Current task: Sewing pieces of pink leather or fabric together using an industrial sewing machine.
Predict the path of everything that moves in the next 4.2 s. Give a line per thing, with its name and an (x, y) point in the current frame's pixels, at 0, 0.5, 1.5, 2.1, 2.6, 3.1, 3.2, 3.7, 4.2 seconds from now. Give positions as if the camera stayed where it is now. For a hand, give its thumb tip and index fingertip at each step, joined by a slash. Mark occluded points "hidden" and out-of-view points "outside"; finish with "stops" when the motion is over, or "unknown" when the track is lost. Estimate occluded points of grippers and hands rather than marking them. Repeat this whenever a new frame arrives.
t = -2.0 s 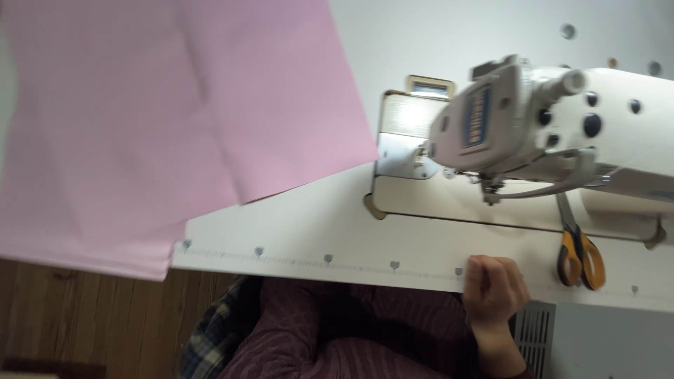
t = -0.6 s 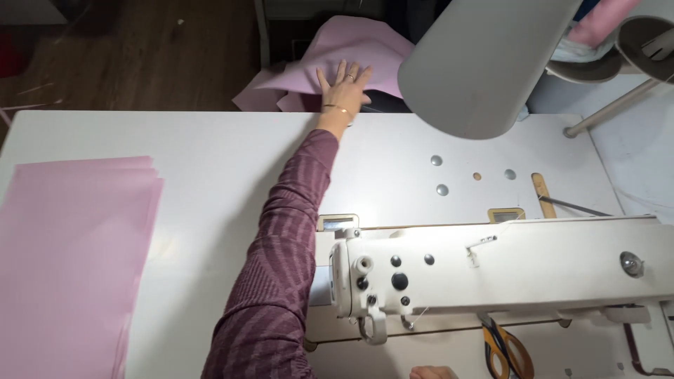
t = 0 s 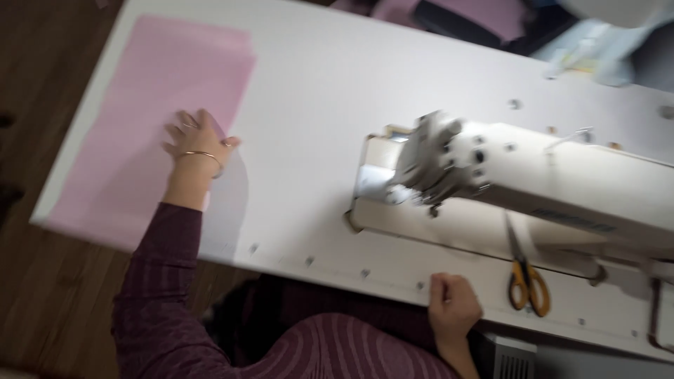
pink leather sheet: (153, 126) (159, 182) (305, 204) (301, 217) (334, 203) stops
pink leather sheet: hidden (200, 103) (200, 103) (138, 247) (212, 232) (240, 220) (240, 213) (241, 220) (239, 222)
small white sticker: hidden hidden hidden (196, 246) (287, 240) (297, 244) stops
left hand: (240, 134)/(212, 102) (195, 186)/(197, 187) (242, 188)/(231, 177) (169, 321)/(167, 310) (275, 307)/(284, 301) (284, 239)/(289, 221) (287, 230)/(293, 214) stops
right hand: (435, 274)/(437, 280) (436, 281)/(441, 287) (406, 311)/(408, 299) (329, 345)/(318, 303) (329, 338)/(320, 298) (330, 264)/(321, 259) (309, 243)/(304, 240) (306, 240)/(305, 242) (300, 243)/(300, 240)

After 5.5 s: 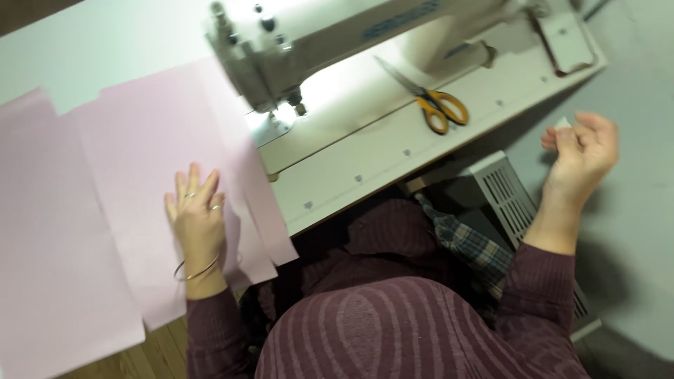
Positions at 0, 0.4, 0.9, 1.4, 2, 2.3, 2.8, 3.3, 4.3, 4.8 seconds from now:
pink leather sheet: (251, 174) (251, 174) (251, 174) (251, 174) (251, 174) (251, 174) (251, 174) (251, 174) (270, 173) (312, 207)
pink leather sheet: (168, 189) (168, 189) (168, 189) (168, 189) (168, 189) (168, 189) (172, 205) (211, 217) (206, 219) (195, 252)
small white sticker: (562, 125) (558, 85) (552, 38) outside (541, 2) outside hidden hidden hidden hidden
left hand: (224, 194)/(220, 174) (220, 200)/(217, 181) (217, 199)/(215, 180) (213, 197)/(210, 178) (214, 196)/(209, 177) (213, 195)/(208, 177) (201, 177)/(190, 153) (212, 117)/(197, 95) (198, 96)/(180, 95) (148, 118)/(134, 125)
right hand: (561, 127)/(574, 115) (579, 86)/(581, 88) (567, 22)/(557, 24) (559, 3)/outside outside/(549, 8) outside (519, 63)/(507, 82) (451, 120)/(444, 127) (289, 222)/(278, 197) (255, 194)/(253, 155)

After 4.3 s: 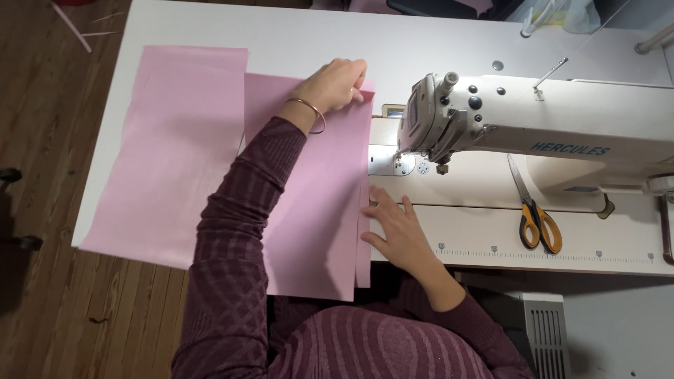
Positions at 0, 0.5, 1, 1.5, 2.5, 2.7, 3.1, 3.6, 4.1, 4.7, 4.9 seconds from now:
pink leather sheet: (364, 184) (379, 245) (303, 229) (303, 235) (332, 277) (333, 274) (330, 266) (326, 261) (298, 209) (287, 212) (290, 214)
pink leather sheet: (305, 189) (307, 205) (305, 218) (304, 225) (335, 266) (336, 263) (332, 254) (328, 251) (301, 200) (291, 201) (293, 204)
left hand: (363, 95)/(353, 87) (351, 98)/(339, 97) (342, 125)/(330, 125) (343, 132)/(347, 135) (285, 210)/(292, 187) (282, 213)/(286, 190) (278, 205)/(277, 192) (260, 179)/(251, 164) (249, 237)/(248, 226) (257, 236)/(233, 217) (255, 237)/(232, 215)
right hand: (362, 235)/(366, 209) (361, 197)/(383, 167) (344, 227)/(345, 212) (341, 249)/(336, 232) (373, 310)/(366, 293) (374, 304)/(367, 291) (374, 308)/(365, 293) (361, 276)/(354, 254) (330, 189)/(328, 171) (346, 247)/(337, 242) (349, 265)/(340, 257)

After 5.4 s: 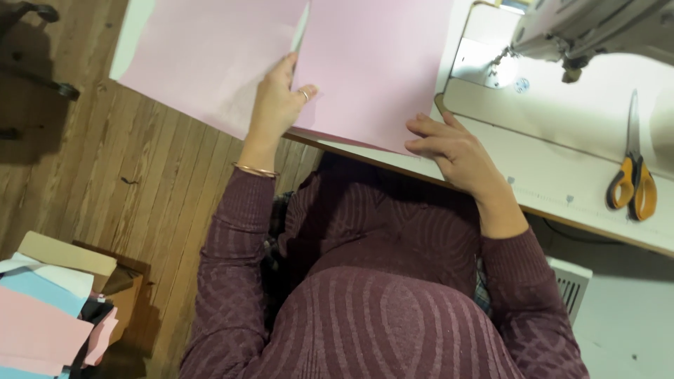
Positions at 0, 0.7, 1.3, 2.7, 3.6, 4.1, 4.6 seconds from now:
pink leather sheet: (371, 65) (374, 83) (377, 66) (385, 101) (397, 131) (400, 124) (403, 121)
pink leather sheet: (371, 63) (374, 81) (377, 63) (382, 98) (398, 129) (401, 121) (404, 119)
left hand: (318, 86)/(295, 51) (314, 144)/(282, 91) outside outside (474, 42)/(477, 48) (484, 45)/(482, 45) (483, 43)/(482, 45)
right hand: (422, 151)/(408, 143) (417, 132)/(418, 100) (416, 132)/(422, 91) (433, 162)/(414, 147) (427, 166)/(432, 134) (430, 165)/(436, 133) (432, 163)/(437, 129)

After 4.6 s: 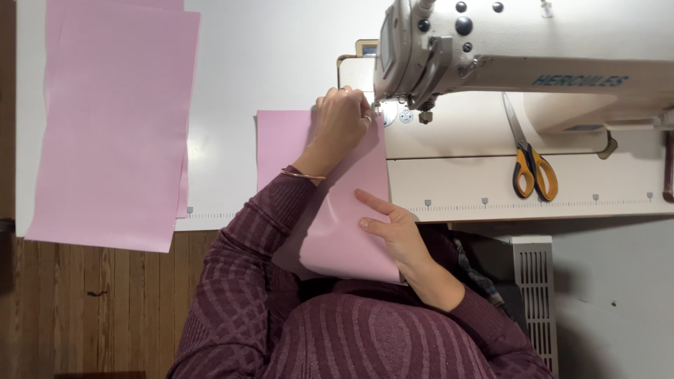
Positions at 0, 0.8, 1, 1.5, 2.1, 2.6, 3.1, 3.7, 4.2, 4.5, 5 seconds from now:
pink leather sheet: (326, 195) (327, 188) (323, 191) (325, 189) (326, 187) (329, 198) (324, 199) (321, 226) (318, 217) (329, 208) (334, 204)
pink leather sheet: (326, 193) (327, 186) (323, 189) (325, 187) (326, 185) (329, 196) (324, 199) (321, 226) (318, 217) (329, 208) (334, 204)
left hand: (365, 112)/(364, 113) (363, 104)/(366, 110) (364, 107)/(363, 113) (364, 107)/(364, 110) (367, 108)/(368, 111) (336, 135)/(331, 117) (279, 261)/(276, 244) (289, 289)/(280, 261) (282, 295)/(281, 270) (285, 229)/(284, 213) (294, 230)/(265, 196)
right hand: (359, 224)/(355, 192) (574, 147)/(615, 120) (569, 150)/(611, 125) (607, 164)/(606, 135) (592, 172)/(591, 145) (393, 252)/(381, 222) (361, 273)/(354, 254) (358, 268)/(349, 254) (366, 286)/(356, 285) (373, 294)/(363, 296) (376, 301)/(367, 295)

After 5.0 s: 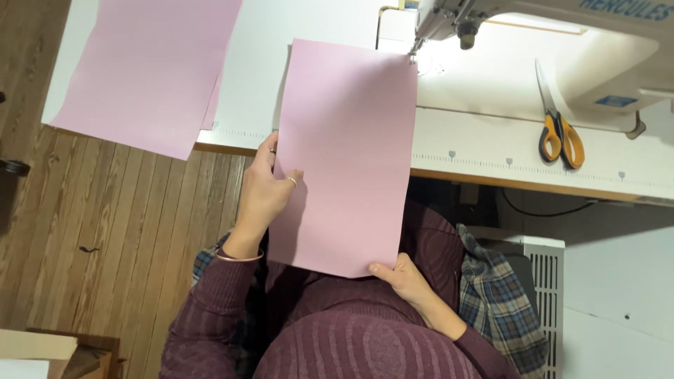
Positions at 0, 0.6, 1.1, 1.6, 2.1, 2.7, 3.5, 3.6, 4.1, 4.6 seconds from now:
pink leather sheet: (344, 156) (345, 136) (347, 112) (346, 86) (354, 68) (348, 80) (360, 56) (363, 50) (368, 57) (373, 39)
pink leather sheet: (344, 156) (345, 136) (347, 112) (346, 86) (354, 68) (348, 80) (360, 56) (363, 50) (368, 57) (373, 39)
left hand: (299, 173)/(273, 132) (303, 148)/(299, 123) (300, 116)/(298, 93) (296, 97)/(294, 73) (299, 81)/(302, 47) (372, 166)/(383, 159) (381, 147)/(385, 133) (383, 112)/(388, 101) outside unknown
right hand: (370, 266)/(362, 260) (373, 243)/(364, 238) (372, 221)/(364, 215) (375, 202)/(367, 197) (380, 183)/(368, 185) (407, 180)/(405, 179) (406, 167)/(400, 158) (407, 165)/(401, 158) (410, 155)/(409, 152) (413, 150)/(411, 145)

